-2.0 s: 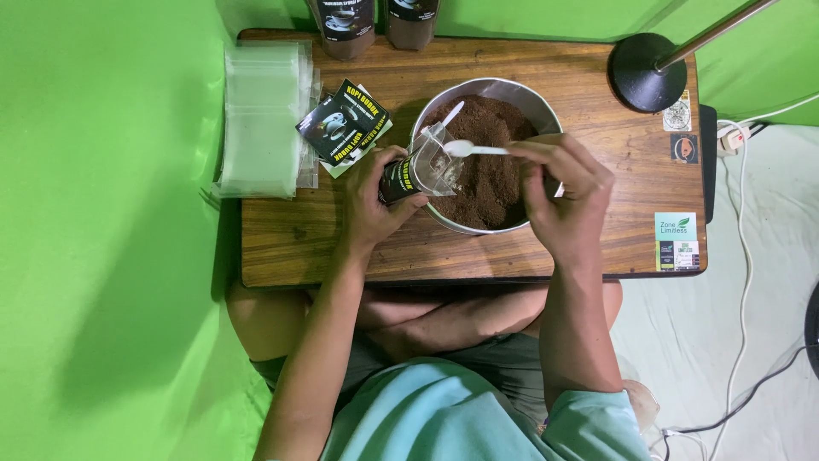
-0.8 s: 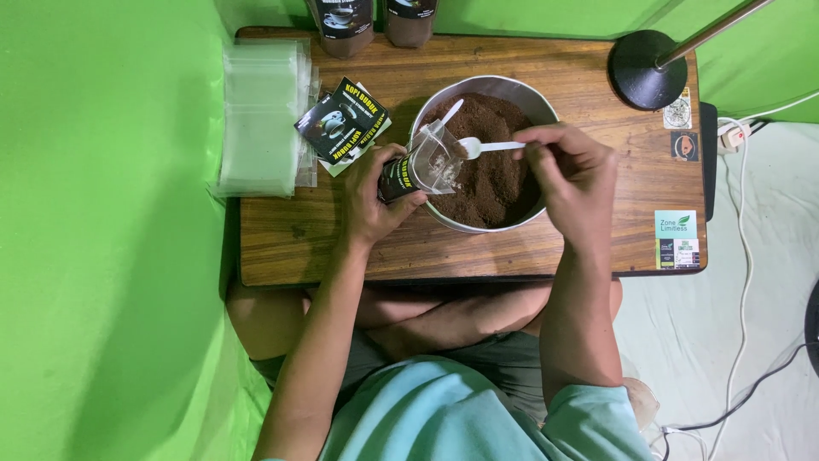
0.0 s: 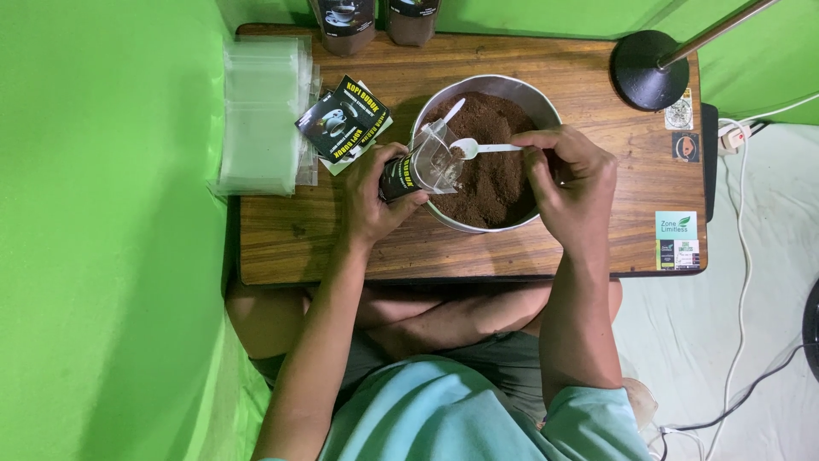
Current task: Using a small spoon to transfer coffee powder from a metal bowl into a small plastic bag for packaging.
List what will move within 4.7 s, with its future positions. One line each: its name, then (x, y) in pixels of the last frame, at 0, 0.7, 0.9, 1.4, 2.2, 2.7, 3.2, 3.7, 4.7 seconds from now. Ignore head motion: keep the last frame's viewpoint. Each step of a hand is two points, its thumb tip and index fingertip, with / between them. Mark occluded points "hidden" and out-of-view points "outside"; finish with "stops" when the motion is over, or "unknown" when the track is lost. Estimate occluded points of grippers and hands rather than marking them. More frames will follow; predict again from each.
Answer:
small white plastic spoon: (486, 149) (486, 144) (475, 147) (460, 183) (483, 150) (490, 147) (473, 150) (457, 179) (492, 147)
right hand: (536, 151)/(516, 145) (537, 145)/(514, 142) (528, 147)/(501, 147) (486, 186)/(470, 181) (527, 154)/(508, 146) (540, 145)/(522, 141) (525, 150)/(502, 150) (486, 180)/(469, 176) (536, 146)/(523, 141)

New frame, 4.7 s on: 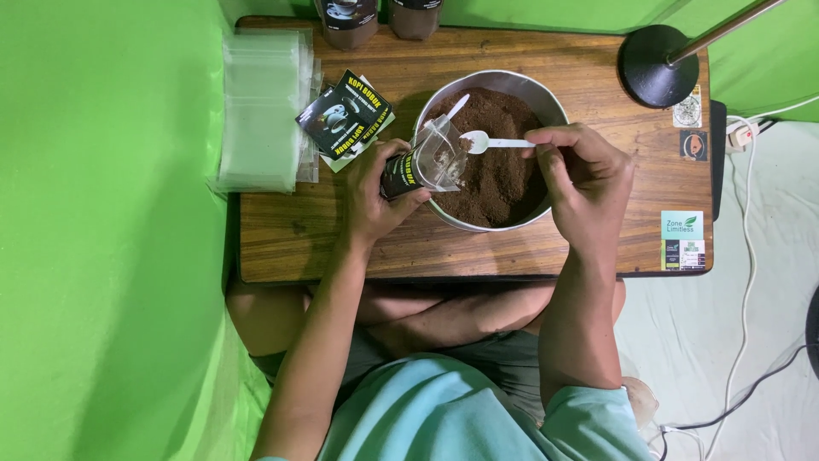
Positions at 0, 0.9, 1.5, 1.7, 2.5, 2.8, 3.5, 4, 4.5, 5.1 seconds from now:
small white plastic spoon: (496, 143) (479, 153) (513, 137) (496, 145) (471, 147) (496, 130) (492, 147) (492, 142) (494, 137) (461, 174)
right hand: (543, 142)/(529, 137) (523, 161)/(502, 153) (557, 138)/(543, 131) (538, 143)/(527, 137) (522, 151)/(504, 152) (541, 138)/(523, 134) (531, 148)/(518, 142) (539, 145)/(523, 139) (546, 136)/(526, 139) (492, 178)/(475, 174)

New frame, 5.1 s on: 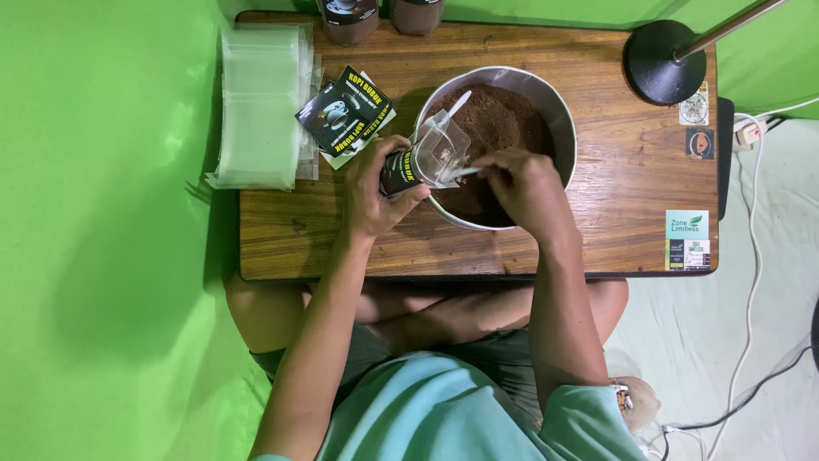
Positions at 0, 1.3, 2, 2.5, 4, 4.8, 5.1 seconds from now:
small white plastic spoon: (463, 172) (491, 145) (475, 156) (479, 164) (479, 148) (523, 140) (494, 145)
right hand: (495, 176)/(478, 172) (543, 145)/(525, 144) (511, 160)/(491, 155) (517, 162)/(500, 158) (516, 154)/(498, 150) (571, 139)/(558, 133) (543, 145)/(524, 139)

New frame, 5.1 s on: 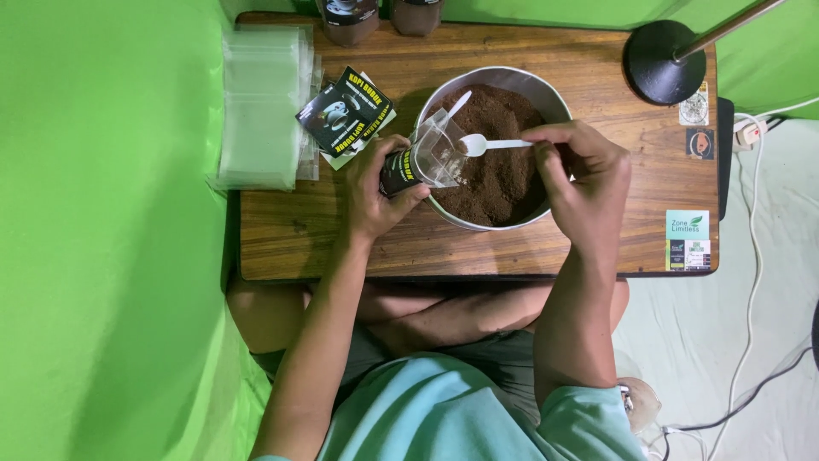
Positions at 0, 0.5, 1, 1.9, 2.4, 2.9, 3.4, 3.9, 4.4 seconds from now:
small white plastic spoon: (494, 145) (499, 135) (471, 166) (489, 145) (493, 138) (496, 142) (461, 166) (523, 137) (490, 134)
right hand: (543, 145)/(524, 139) (557, 137)/(536, 134) (510, 164)/(489, 161) (534, 147)/(518, 141) (547, 141)/(525, 139) (541, 145)/(522, 143) (496, 165)/(477, 162) (568, 143)/(567, 130) (552, 138)/(521, 139)

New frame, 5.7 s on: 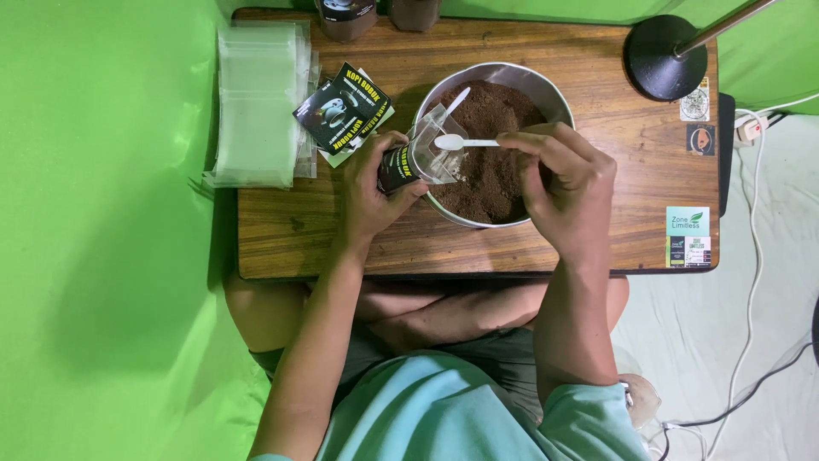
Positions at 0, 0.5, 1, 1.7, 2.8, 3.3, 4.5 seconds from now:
small white plastic spoon: (467, 142) (520, 167) (483, 183) (490, 158) (548, 142) hidden (501, 89)
right hand: (533, 148)/(500, 141) (548, 163)/(540, 160) (497, 179)/(488, 174) (521, 185)/(509, 180) (572, 141)/(562, 136) (538, 190)/(538, 205) (531, 93)/(516, 82)

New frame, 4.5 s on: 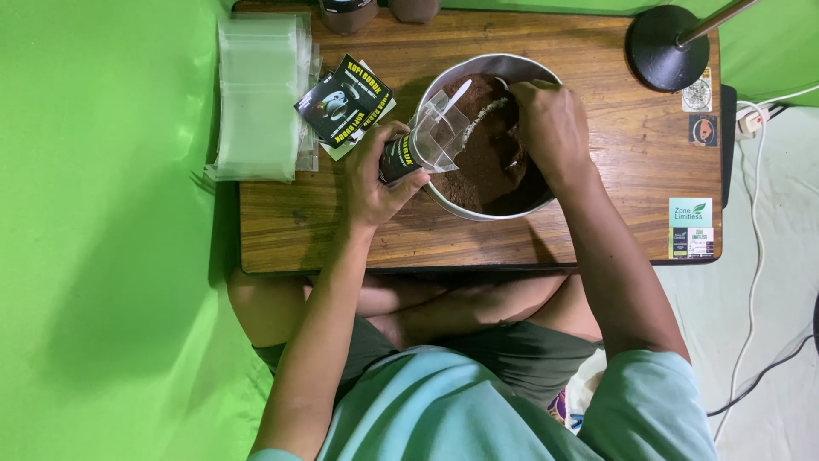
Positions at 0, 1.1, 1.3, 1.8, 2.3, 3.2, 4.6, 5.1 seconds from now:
small white plastic spoon: (504, 85) (519, 138) (513, 159) (471, 190) (480, 172) (507, 145) (477, 131) (502, 122)
right hand: (534, 89)/(519, 78) (534, 147)/(537, 148) (527, 160)/(529, 162) (490, 185)/(481, 186) (501, 175)/(493, 171) (523, 150)/(515, 146) (512, 135)/(500, 132) (534, 130)/(519, 128)

